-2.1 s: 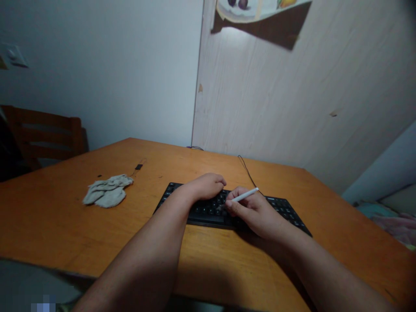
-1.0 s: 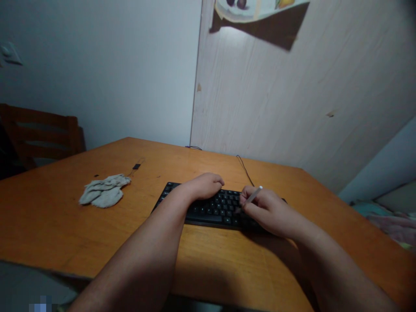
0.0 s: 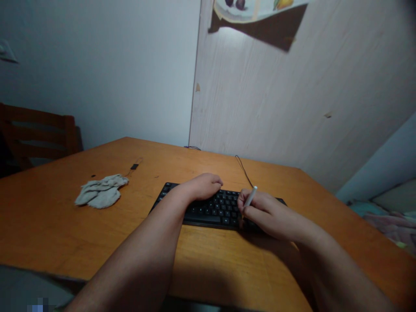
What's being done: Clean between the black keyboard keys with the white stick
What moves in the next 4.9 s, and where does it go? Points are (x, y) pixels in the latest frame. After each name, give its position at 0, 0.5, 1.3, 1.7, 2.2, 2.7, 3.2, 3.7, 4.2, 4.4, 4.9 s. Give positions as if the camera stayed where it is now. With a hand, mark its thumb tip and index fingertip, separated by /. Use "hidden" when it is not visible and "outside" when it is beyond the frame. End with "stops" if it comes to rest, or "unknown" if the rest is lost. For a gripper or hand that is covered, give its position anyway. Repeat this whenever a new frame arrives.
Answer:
small white-handled cleaning brush: (248, 204) (248, 203) (241, 200) (241, 204) (240, 199) (236, 206) (240, 194) (234, 200) (240, 192) (237, 194) (235, 196)
left hand: (220, 186)/(223, 190) (221, 187)/(223, 190) (220, 187)/(223, 190) (220, 186)/(222, 190) (220, 186)/(222, 190) (220, 186)/(223, 191) (221, 185)/(222, 191) (221, 169)/(221, 177) (190, 150)/(194, 158) (170, 155)/(176, 163) (170, 156)/(182, 169)
right hand: (242, 208)/(243, 214) (244, 209)/(244, 215) (238, 204)/(240, 209) (238, 209)/(237, 215) (235, 204)/(236, 209) (232, 213)/(233, 217) (232, 198)/(230, 203) (229, 203)/(229, 209) (232, 193)/(232, 200) (229, 194)/(228, 200) (227, 201)/(227, 206)

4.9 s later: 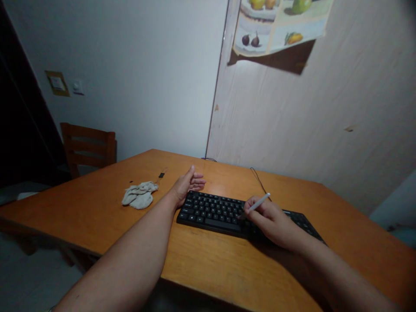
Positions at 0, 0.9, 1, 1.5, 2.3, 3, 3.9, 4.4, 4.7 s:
small white-handled cleaning brush: (255, 206) (234, 202) (231, 202) (219, 199) (198, 196) (211, 191) (243, 209) (232, 207) (225, 206)
left hand: (194, 167)/(203, 178) (192, 166)/(204, 179) (191, 166)/(204, 178) (188, 166)/(204, 178) (186, 166)/(203, 177) stops
right hand: (248, 211)/(248, 215) (228, 208)/(230, 214) (225, 207)/(227, 213) (213, 205)/(214, 210) (192, 202)/(194, 208) (202, 195)/(205, 199) (243, 220)/(240, 224) (229, 216)/(228, 221) (222, 214)/(222, 219)

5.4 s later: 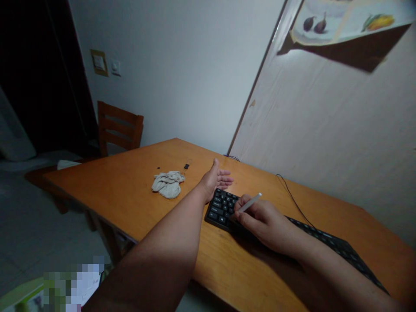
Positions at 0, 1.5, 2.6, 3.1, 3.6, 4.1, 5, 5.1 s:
small white-handled cleaning brush: (245, 207) (253, 195) (238, 197) (247, 191) (235, 201) (235, 201) (234, 192) (232, 194)
right hand: (239, 215)/(239, 220) (242, 196)/(244, 200) (231, 200)/(229, 204) (237, 192)/(235, 198) (226, 202)/(227, 210) (226, 204)/(223, 210) (229, 193)/(226, 197) (228, 195)/(226, 199)

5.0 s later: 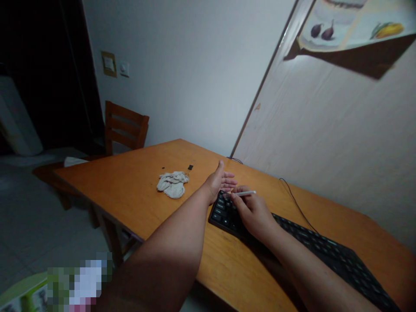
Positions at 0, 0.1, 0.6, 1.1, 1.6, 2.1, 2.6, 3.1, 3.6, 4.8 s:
small white-handled cleaning brush: (238, 194) (236, 196) (239, 201) (244, 203) (244, 195) (244, 200) (244, 202) (247, 201) (250, 193) (250, 203)
right hand: (233, 195)/(230, 199) (232, 197)/(230, 201) (232, 203)/(234, 212) (239, 202)/(238, 210) (239, 195)/(235, 199) (239, 200)/(239, 209) (239, 204)/(241, 213) (241, 204)/(242, 213) (245, 193)/(241, 198) (246, 207)/(246, 216)

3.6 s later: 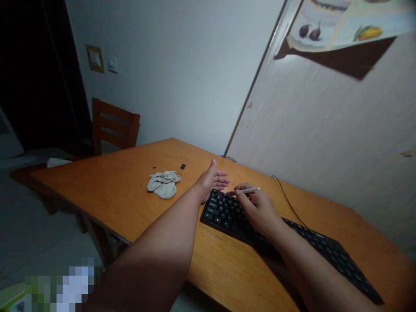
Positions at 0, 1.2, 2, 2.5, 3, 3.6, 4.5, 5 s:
small white-handled cleaning brush: (242, 192) (242, 201) (247, 194) (259, 189) (253, 194) (261, 194) (266, 210) (265, 212)
left hand: (213, 160)/(228, 176) (214, 160)/(228, 176) (215, 160)/(228, 176) (215, 160)/(228, 177) (218, 161)/(229, 177) (224, 162)/(230, 179) (239, 174)/(236, 187) (244, 177)/(239, 190)
right hand: (238, 191)/(234, 196) (238, 205)/(238, 214) (241, 195)/(241, 203) (253, 188)/(252, 197) (250, 199)/(251, 206) (252, 199)/(253, 202) (257, 211)/(254, 213) (258, 214)/(258, 219)

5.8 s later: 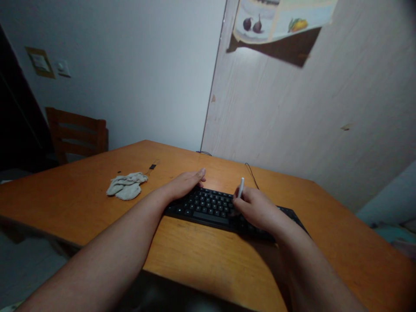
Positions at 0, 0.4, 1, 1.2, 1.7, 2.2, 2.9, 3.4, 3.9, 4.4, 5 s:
small white-handled cleaning brush: (239, 194) (248, 187) (241, 191) (243, 188) (241, 192) (244, 191) (250, 191) (263, 176) (291, 178) (286, 194) (284, 196)
left hand: (204, 170)/(206, 183) (205, 171)/(207, 183) (212, 181)/(206, 193) (212, 181)/(204, 193) (211, 181)/(206, 192) (211, 181)/(208, 191) (213, 179)/(210, 189) (228, 190)/(215, 190) (274, 241)/(261, 194) (264, 242)/(256, 195) (266, 245)/(253, 198)
right hand: (236, 200)/(237, 206) (244, 192)/(245, 197) (235, 196)/(235, 200) (237, 191)/(237, 197) (236, 197)/(236, 201) (238, 195)/(239, 200) (245, 196)/(249, 200) (257, 177)/(256, 182) (282, 175)/(284, 179) (282, 192)/(282, 195) (281, 196)/(279, 200)

